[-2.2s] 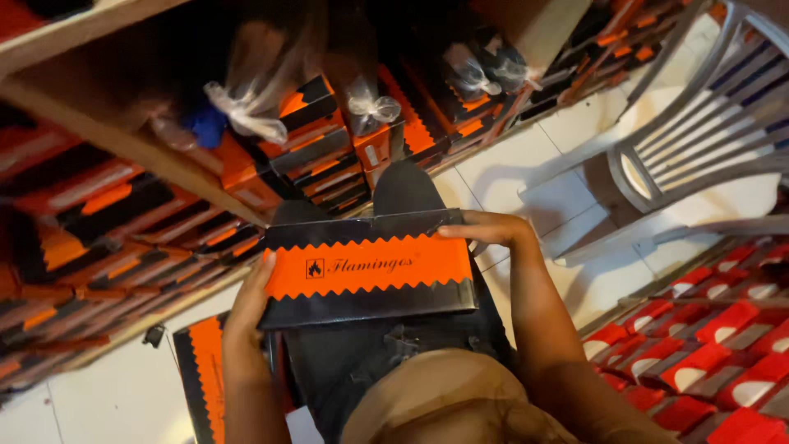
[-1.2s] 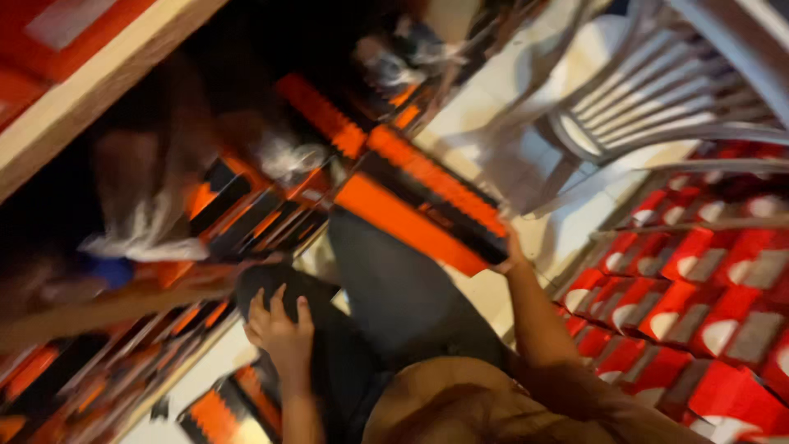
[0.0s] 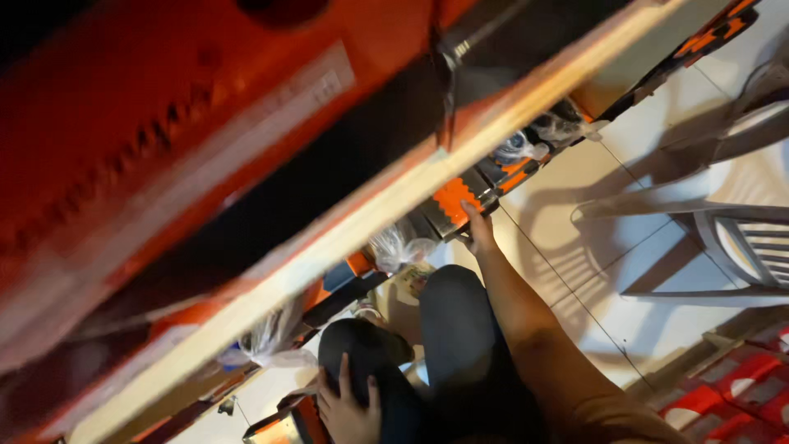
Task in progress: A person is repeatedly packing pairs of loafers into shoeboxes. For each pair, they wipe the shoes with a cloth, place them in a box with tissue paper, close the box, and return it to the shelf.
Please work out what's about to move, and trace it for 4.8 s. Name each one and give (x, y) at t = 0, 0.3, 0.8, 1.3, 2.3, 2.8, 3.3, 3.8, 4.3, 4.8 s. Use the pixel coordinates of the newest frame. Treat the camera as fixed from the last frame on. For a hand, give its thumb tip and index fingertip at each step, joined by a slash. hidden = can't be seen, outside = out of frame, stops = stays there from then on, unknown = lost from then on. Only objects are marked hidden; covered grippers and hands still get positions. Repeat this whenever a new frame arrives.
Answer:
orange and black Flamingos shoebox: (451, 197) (453, 207) (436, 183) stops
orange and black Flamingos shoebox: (276, 430) (276, 430) (276, 430) outside outside outside outside outside (434, 390) (442, 393)
left hand: (374, 384)/(344, 363) (366, 393)/(333, 372) (376, 377)/(341, 359) outside outside outside outside outside outside outside/(318, 431)
right hand: (461, 202)/(466, 201) (451, 192)/(454, 193) (474, 296)/(471, 288) (564, 321)/(563, 316) (595, 369)/(604, 368) (594, 351)/(605, 353) (587, 366)/(595, 365) (476, 326)/(465, 319) (469, 359)/(460, 315) (492, 360)/(488, 323)

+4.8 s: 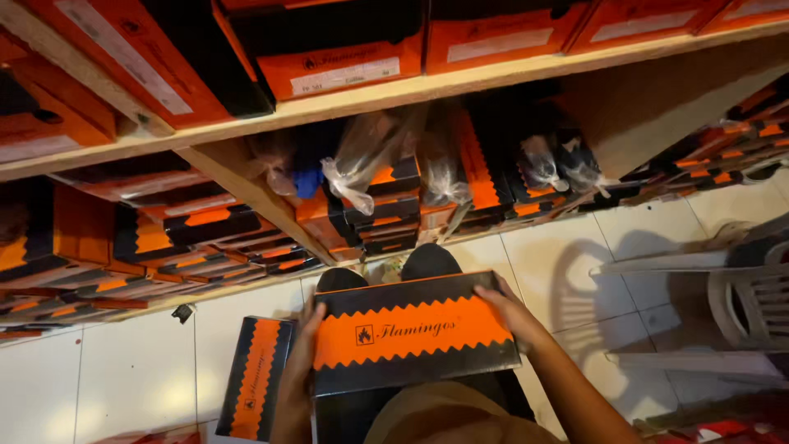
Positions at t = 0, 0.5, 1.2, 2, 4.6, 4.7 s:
orange and black Flamingos shoebox: (412, 332) (414, 294) (417, 297) (622, 125) hidden hidden
orange and black Flamingos shoebox: (256, 377) (256, 377) (256, 377) (256, 377) (271, 339) (269, 343)
left hand: (322, 308)/(316, 290) (268, 252)/(301, 223) (368, 324)/(330, 278) (337, 280)/(353, 274) (247, 369)/(255, 402) (236, 373)/(255, 375)
right hand: (480, 289)/(480, 274) (556, 229)/(510, 212) (469, 303)/(510, 271) (656, 173)/(643, 161) (507, 286)/(497, 274) (509, 290)/(498, 279)

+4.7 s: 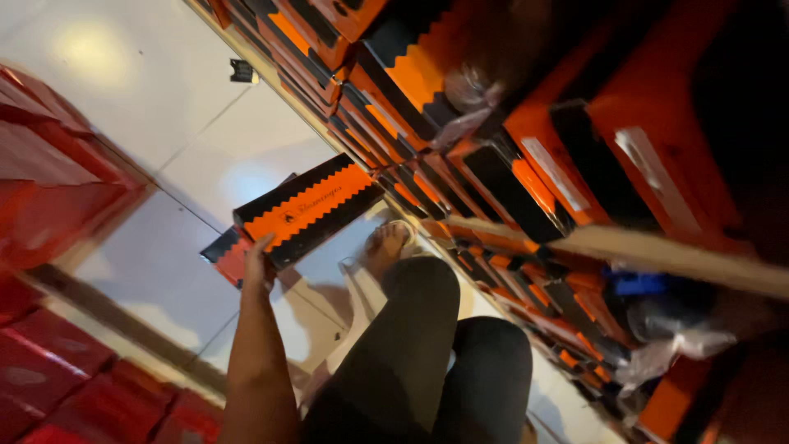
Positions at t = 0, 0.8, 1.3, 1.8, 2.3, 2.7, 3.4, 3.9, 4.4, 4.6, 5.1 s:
orange and black Flamingos shoebox: (308, 211) (373, 248) (467, 393) (497, 403) (462, 385) (434, 366) (585, 402) (580, 322) (592, 300) stops
orange and black Flamingos shoebox: (229, 260) (229, 260) (229, 260) (229, 260) (229, 260) (229, 260) (229, 260) (229, 260) (229, 260) (229, 260) (283, 244)
left hand: (277, 222)/(279, 231) (265, 278)/(266, 260) outside/(461, 351) (616, 438)/(619, 339) outside/(539, 411) (492, 416)/(474, 335) (467, 378)/(472, 358) (486, 361)/(493, 354) (476, 359)/(486, 349) (480, 352)/(489, 335) (259, 253)/(232, 255)
right hand: (542, 434)/(535, 408) (584, 427)/(592, 408) outside outside outside outside outside (636, 410)/(610, 404) (629, 372)/(606, 372) (580, 384)/(586, 384) (443, 354)/(449, 333)

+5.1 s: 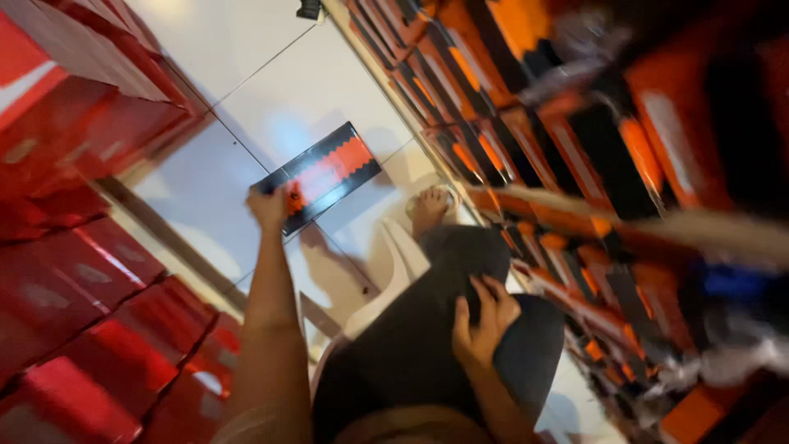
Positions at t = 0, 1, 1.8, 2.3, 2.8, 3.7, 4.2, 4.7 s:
orange and black Flamingos shoebox: (318, 176) (332, 185) (319, 166) (361, 141) (380, 127) (529, 361) (533, 350) (492, 319)
left hand: (294, 178)/(268, 176) (262, 145)/(262, 159) (263, 171)/(257, 160) (306, 152)/(299, 140) (288, 118)/(297, 103) (540, 242)/(540, 208) (510, 299)/(513, 264) (480, 315)/(515, 292)
right hand: (464, 305)/(475, 286) (409, 335)/(395, 334) (398, 310)/(388, 312) (380, 351)/(396, 340) (515, 312)/(531, 286) (666, 440)/(620, 348) (640, 427)/(589, 348) (488, 319)/(523, 296)

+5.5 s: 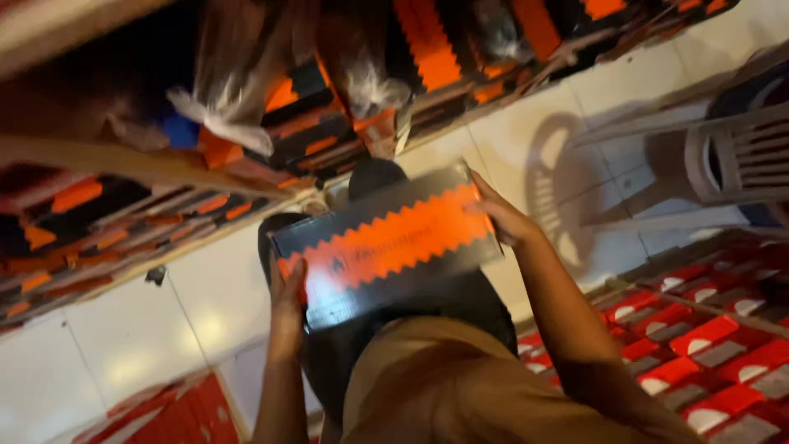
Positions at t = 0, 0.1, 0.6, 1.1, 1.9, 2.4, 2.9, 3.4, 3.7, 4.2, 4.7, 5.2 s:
orange and black Flamingos shoebox: (594, 11) (594, 11) (594, 11) (594, 11) (594, 11) (594, 11) outside outside outside stops
orange and black Flamingos shoebox: (385, 244) (406, 244) (523, 72) (432, 5) (434, 11) (434, 11) (434, 11) (434, 11) hidden hidden hidden hidden
blue cloth: (180, 131) (180, 131) (180, 131) (180, 131) (180, 131) (180, 131) (180, 131) (180, 131) (180, 131) (180, 131) (180, 131) (244, 121)
left hand: (301, 257)/(273, 238) (306, 252)/(289, 228) (356, 281)/(348, 265) (353, 276)/(349, 267) (351, 273)/(350, 267) (348, 269)/(349, 263) (351, 264)/(348, 261) (352, 263)/(350, 259) (353, 267)/(350, 263) (356, 263)/(353, 258) (341, 242)/(343, 229) (331, 246)/(338, 242)
right hand: (457, 202)/(465, 163) (484, 208)/(495, 151) (592, 134)/(593, 120) (453, 53)/(494, 65) (511, 38)/(496, 44) (490, 66)/(479, 70) outside/(568, 0) (532, 34)/(513, 35) (447, 28)/(434, 58) (426, 66)/(426, 72) (117, 102)/(79, 47) (304, 118)/(311, 75)

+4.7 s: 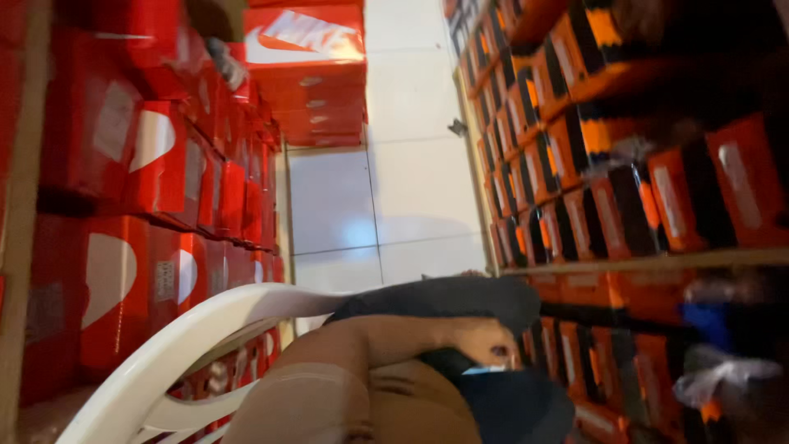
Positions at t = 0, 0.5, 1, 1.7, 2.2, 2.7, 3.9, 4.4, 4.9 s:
blue cloth: (708, 321) (714, 392) (494, 375) (490, 363) (471, 341) (473, 356) outside (500, 426) outside
left hand: (512, 371)/(522, 375) (515, 364)/(511, 366) (539, 366)/(512, 374) (521, 355)/(515, 362) (501, 320)/(490, 342) (498, 349)/(507, 347) outside (531, 410)/(529, 423) outside
right hand: (730, 281)/(783, 275) outside (509, 378)/(531, 371) (506, 372)/(529, 364) outside outside unknown

